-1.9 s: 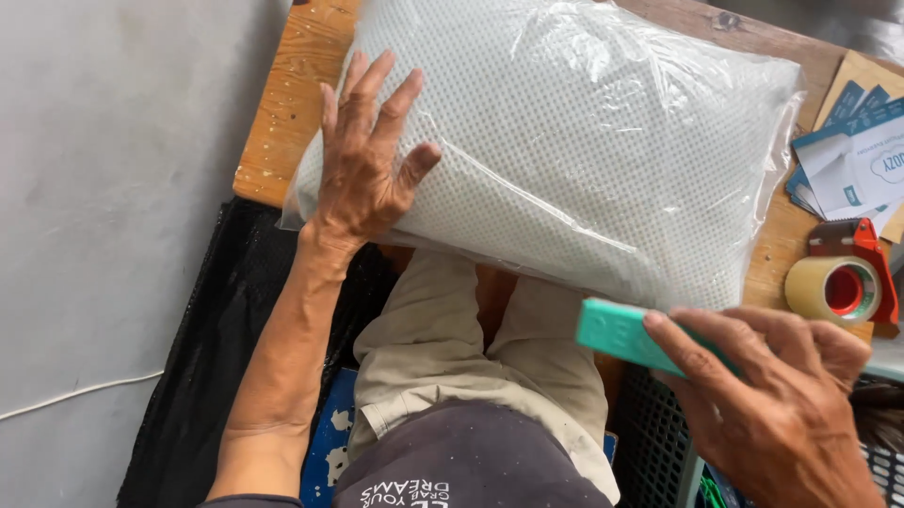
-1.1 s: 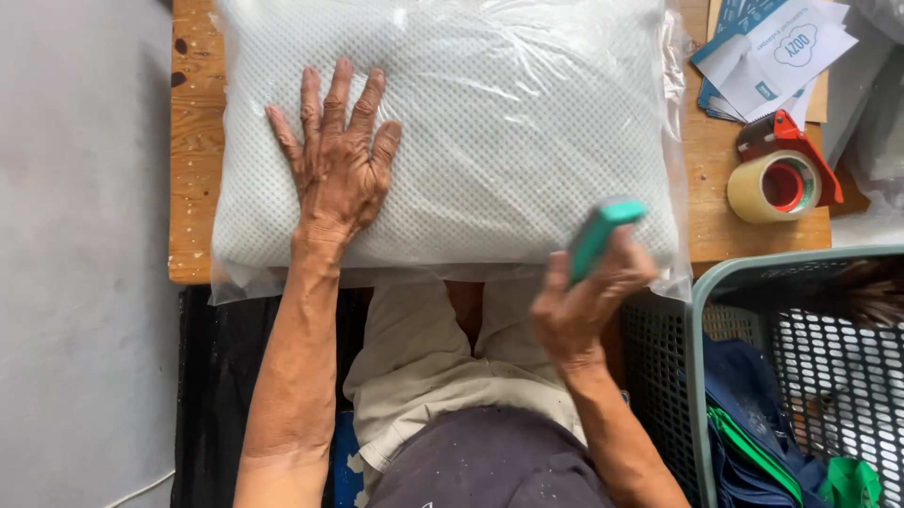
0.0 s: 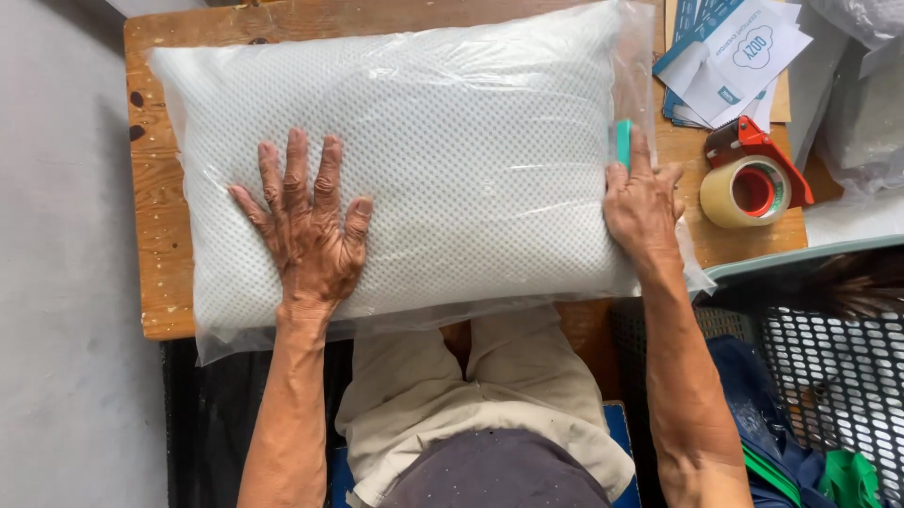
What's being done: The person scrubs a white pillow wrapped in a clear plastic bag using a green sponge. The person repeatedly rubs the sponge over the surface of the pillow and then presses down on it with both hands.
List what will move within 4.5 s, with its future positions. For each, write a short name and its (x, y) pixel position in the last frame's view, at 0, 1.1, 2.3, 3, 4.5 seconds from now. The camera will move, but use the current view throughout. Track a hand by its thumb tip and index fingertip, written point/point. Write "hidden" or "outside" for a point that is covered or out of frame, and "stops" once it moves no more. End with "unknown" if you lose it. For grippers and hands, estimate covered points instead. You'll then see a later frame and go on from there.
white pillow in clear plastic bag: (407, 172) (407, 172) (415, 172) (413, 178) (329, 33)
green scrubbing sponge brush: (623, 158) outside (629, 62) hidden hidden
left hand: (366, 197)/(331, 139) (462, 201)/(368, 93) (242, 69)/(151, 61) (257, 129)/(143, 119) outside
right hand: (610, 159)/(629, 122) (450, 2)/outside (628, 33)/(622, 41) (392, 12)/(410, 4) outside

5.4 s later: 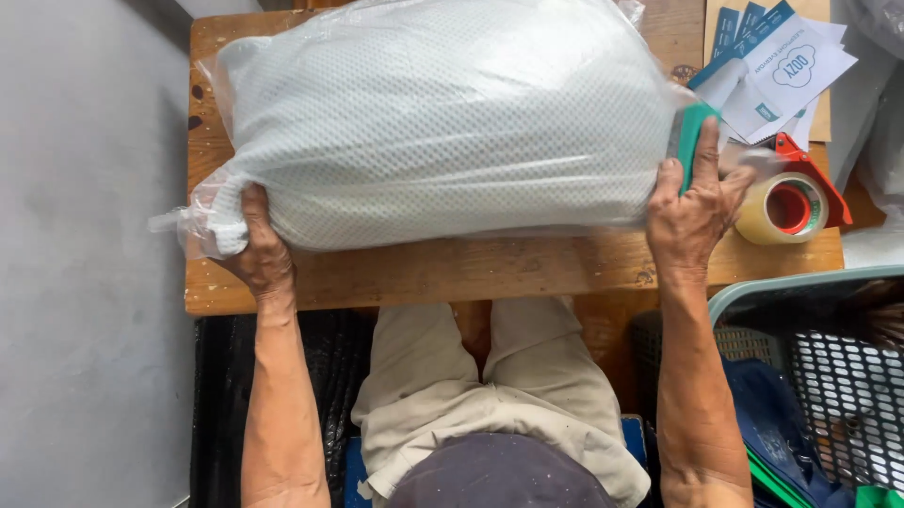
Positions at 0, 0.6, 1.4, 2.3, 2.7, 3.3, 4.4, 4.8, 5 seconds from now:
white pillow in clear plastic bag: (445, 124) (455, 153) stops
green scrubbing sponge brush: (692, 148) (438, 200) (554, 171) (480, 115) (654, 129) (548, 73) (643, 79) (401, 24) (531, 18)
left hand: (249, 184)/(233, 182) (376, 158)/(349, 97) (438, 176)/(385, 111) (447, 140)/(402, 65) (472, 190)/(412, 116) (468, 198)/(409, 127) (472, 213)/(414, 141) (471, 219)/(409, 154) (475, 221)/(412, 155)
right hand: (657, 163)/(695, 123) (461, 215)/(442, 181) (547, 189)/(571, 154) (492, 139)/(483, 89) (651, 125)/(664, 93) (530, 105)/(530, 44) (642, 68)/(654, 43) (409, 43)/outside (518, 35)/(512, 3)

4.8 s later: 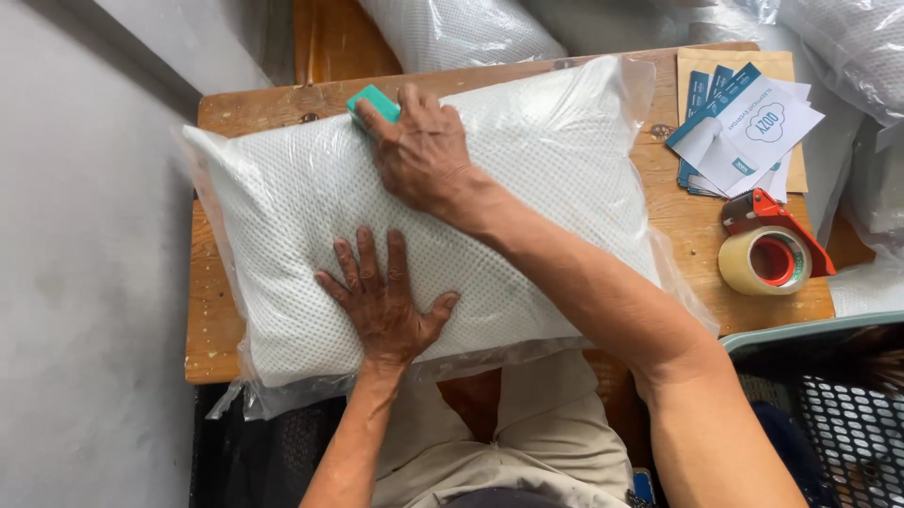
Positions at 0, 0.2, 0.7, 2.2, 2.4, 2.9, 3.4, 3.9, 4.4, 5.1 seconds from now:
green scrubbing sponge brush: (383, 116) (504, 101) (391, 111) (619, 192) (666, 180) (634, 215) (689, 245) (717, 281) (702, 319) (641, 323)
left hand: (455, 292)/(393, 234) (460, 293)/(396, 235) (463, 299)/(399, 241) (464, 290)/(404, 226) (457, 285)/(403, 217) (487, 259)/(437, 171) (489, 266)/(434, 183) (487, 266)/(431, 183) (484, 264)/(428, 180) (481, 251)/(429, 170)
right hand: (390, 131)/(371, 90) (493, 117)/(487, 88) (404, 121)/(390, 85) (616, 201)/(625, 173) (653, 190)/(679, 154) (635, 227)/(643, 195) (666, 254)/(689, 221) (686, 294)/(722, 255) (672, 337)/(703, 295) (613, 337)/(678, 316)

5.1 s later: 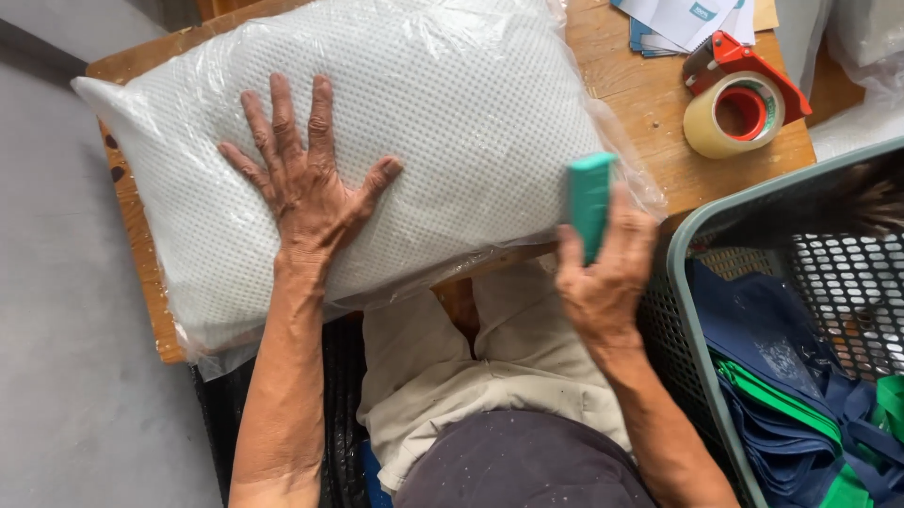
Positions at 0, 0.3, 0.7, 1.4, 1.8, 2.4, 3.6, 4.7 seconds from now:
green scrubbing sponge brush: (589, 209) (401, 269) (426, 258) (160, 198) (90, 299) (167, 250) (189, 296) (129, 342)
left hand: (400, 163)/(321, 80) (309, 173)/(290, 90) (439, 288)/(410, 211) (191, 197)/(122, 180) (120, 297)/(63, 301) (199, 243)/(134, 237) (190, 301)/(155, 294) (150, 341)/(116, 344)
right hand: (563, 230)/(625, 192) (410, 291)/(421, 239) (433, 289)/(418, 214) (428, 74)/(415, 39) (423, 78)/(418, 26) (438, 83)/(426, 36) (436, 82)/(429, 35) (440, 81)/(433, 34)

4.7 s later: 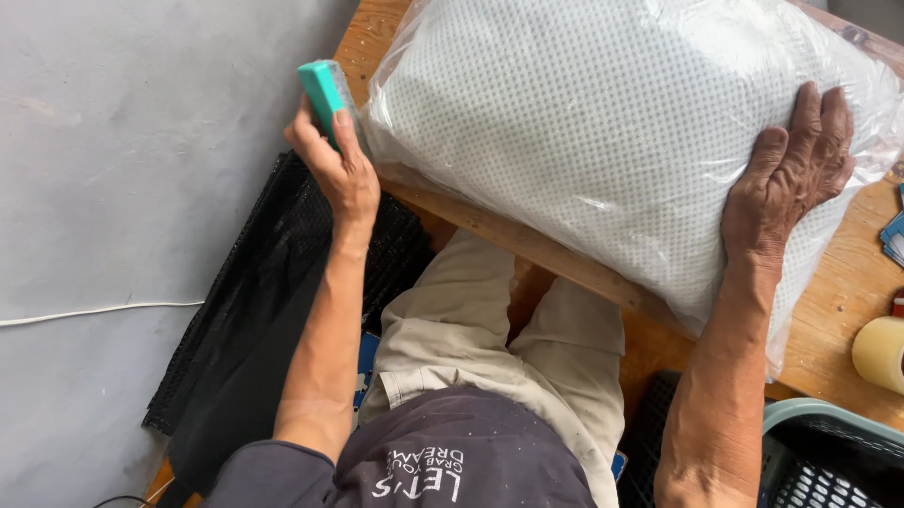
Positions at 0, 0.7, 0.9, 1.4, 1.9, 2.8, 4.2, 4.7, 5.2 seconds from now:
green scrubbing sponge brush: (329, 107) (407, 170) (339, 92) (400, 78) outside outside (815, 58) outside hidden
left hand: (348, 123)/(315, 99) (433, 175)/(393, 163) (359, 106)/(329, 79) (393, 79)/(402, 54) outside outside (801, 81)/(838, 31) outside outside
right hand: (778, 130)/(809, 87) (773, 133)/(807, 88) (773, 134)/(806, 90) (770, 133)/(801, 89) (769, 131)/(804, 85) (755, 148)/(800, 92) (753, 171)/(792, 118) (737, 166)/(785, 111) (737, 169)/(789, 116)

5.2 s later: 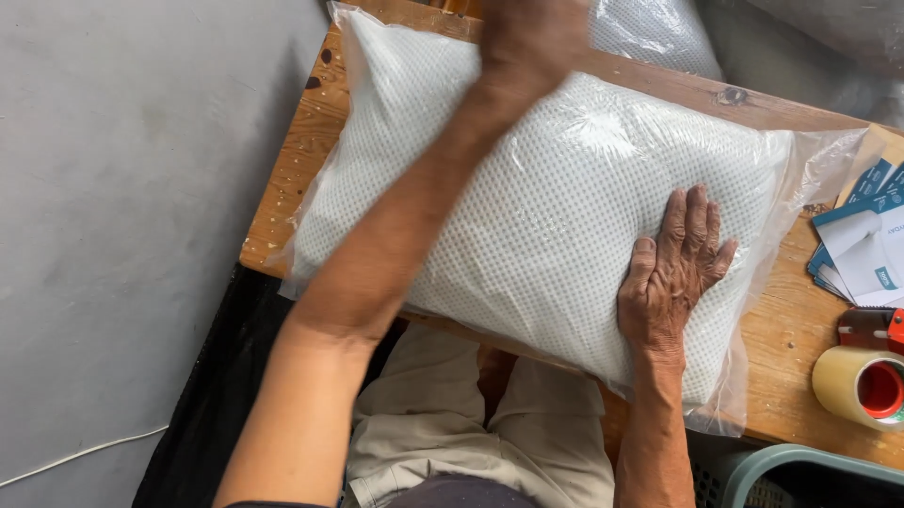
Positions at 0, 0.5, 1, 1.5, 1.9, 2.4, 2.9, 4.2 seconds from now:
green scrubbing sponge brush: hidden hidden hidden hidden (351, 63) (311, 85) hidden (565, 336)
left hand: (553, 22)/(561, 34) (410, 42)/(403, 27) (587, 33)/(587, 30) (450, 58)/(451, 52) (364, 65)/(347, 83) (316, 90)/(320, 70) (312, 308)/(331, 280) (561, 370)/(559, 248)
right hand: (648, 244)/(681, 192) (649, 245)/(677, 193) (649, 250)/(679, 199) (643, 248)/(671, 198) (644, 248)/(671, 199) (645, 251)/(673, 203) (649, 249)/(676, 203) (565, 358)/(584, 301)

